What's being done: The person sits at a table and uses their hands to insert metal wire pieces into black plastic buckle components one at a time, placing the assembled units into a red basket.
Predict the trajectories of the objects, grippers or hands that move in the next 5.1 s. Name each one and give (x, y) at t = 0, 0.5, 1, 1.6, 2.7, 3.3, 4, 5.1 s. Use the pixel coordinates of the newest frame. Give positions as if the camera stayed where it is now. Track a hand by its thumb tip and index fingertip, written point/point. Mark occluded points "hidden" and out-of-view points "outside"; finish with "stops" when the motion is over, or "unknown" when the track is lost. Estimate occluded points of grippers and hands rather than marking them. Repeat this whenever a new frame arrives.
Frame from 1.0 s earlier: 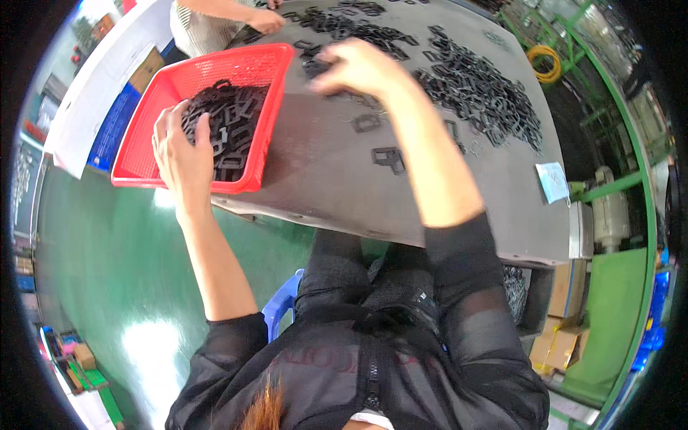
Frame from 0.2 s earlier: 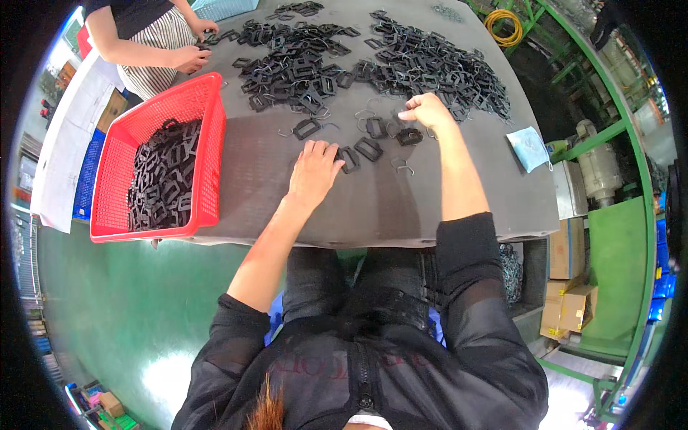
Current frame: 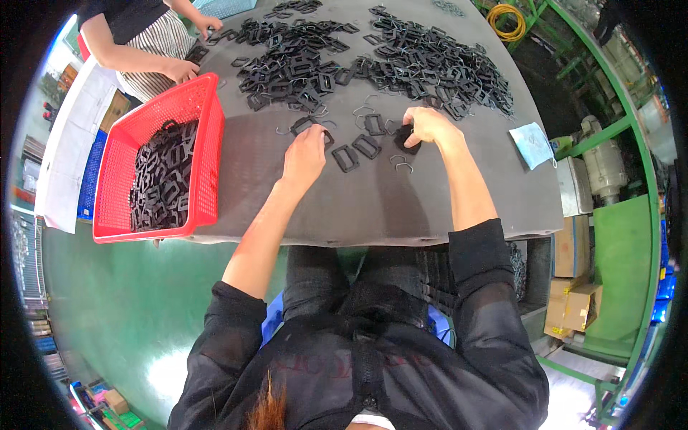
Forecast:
black plastic buckle: (302, 126) (302, 126) (302, 126) (302, 126) hidden (156, 150) hidden hidden
black plastic buckle: (345, 158) (345, 158) (345, 158) (345, 158) (330, 156) hidden hidden hidden
black plastic buckle: (367, 146) (374, 149) (343, 142) (156, 147) hidden hidden hidden hidden
black plastic buckle: (375, 125) (375, 125) (375, 125) (375, 125) (379, 133) (252, 111) hidden hidden
black plastic buckle: (406, 139) (396, 108) (371, 120) (358, 88) (386, 128) (271, 97) hidden hidden
left hand: (327, 138)/(325, 132) (366, 160)/(367, 135) (347, 152)/(336, 143) (170, 146)/(158, 141) (335, 172)/(327, 160) (146, 161)/(144, 151) (319, 132)/(298, 112) (314, 128)/(321, 122)
right hand: (409, 144)/(410, 127) (386, 114)/(389, 102) (375, 133)/(377, 116) (348, 82)/(352, 68) (374, 135)/(394, 125) (267, 117)/(277, 95) (417, 133)/(423, 119) (418, 150)/(422, 137)

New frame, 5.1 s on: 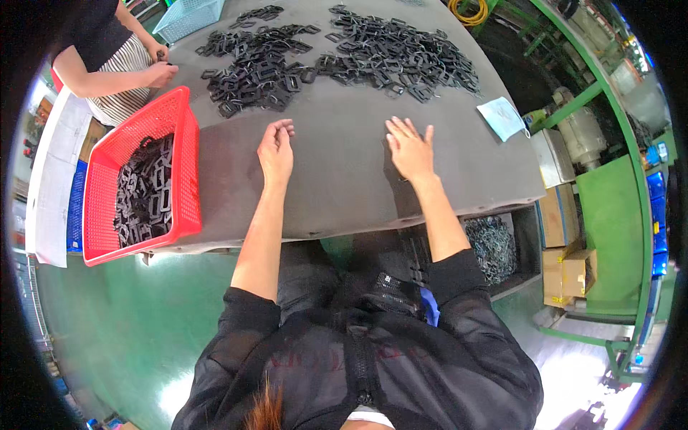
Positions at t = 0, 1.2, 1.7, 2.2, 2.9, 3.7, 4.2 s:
bunch of black buckles with wires: hidden hidden (360, 70) (320, 133) (315, 145) (302, 137) (302, 137)
small bunch of black buckles with wires: hidden hidden (381, 82) (377, 135) (384, 142) stops
left hand: (282, 128)/(288, 122) (337, 101)/(341, 89) (374, 72)/(374, 64) (322, 122)/(322, 112) (320, 118)/(319, 110) (356, 153)/(363, 144) (357, 156)/(366, 149)
right hand: (385, 136)/(388, 123) (421, 123)/(429, 108) (381, 83)/(380, 77) (377, 122)/(377, 116) (380, 131)/(380, 126) (386, 105)/(385, 100) (395, 109)/(396, 105)

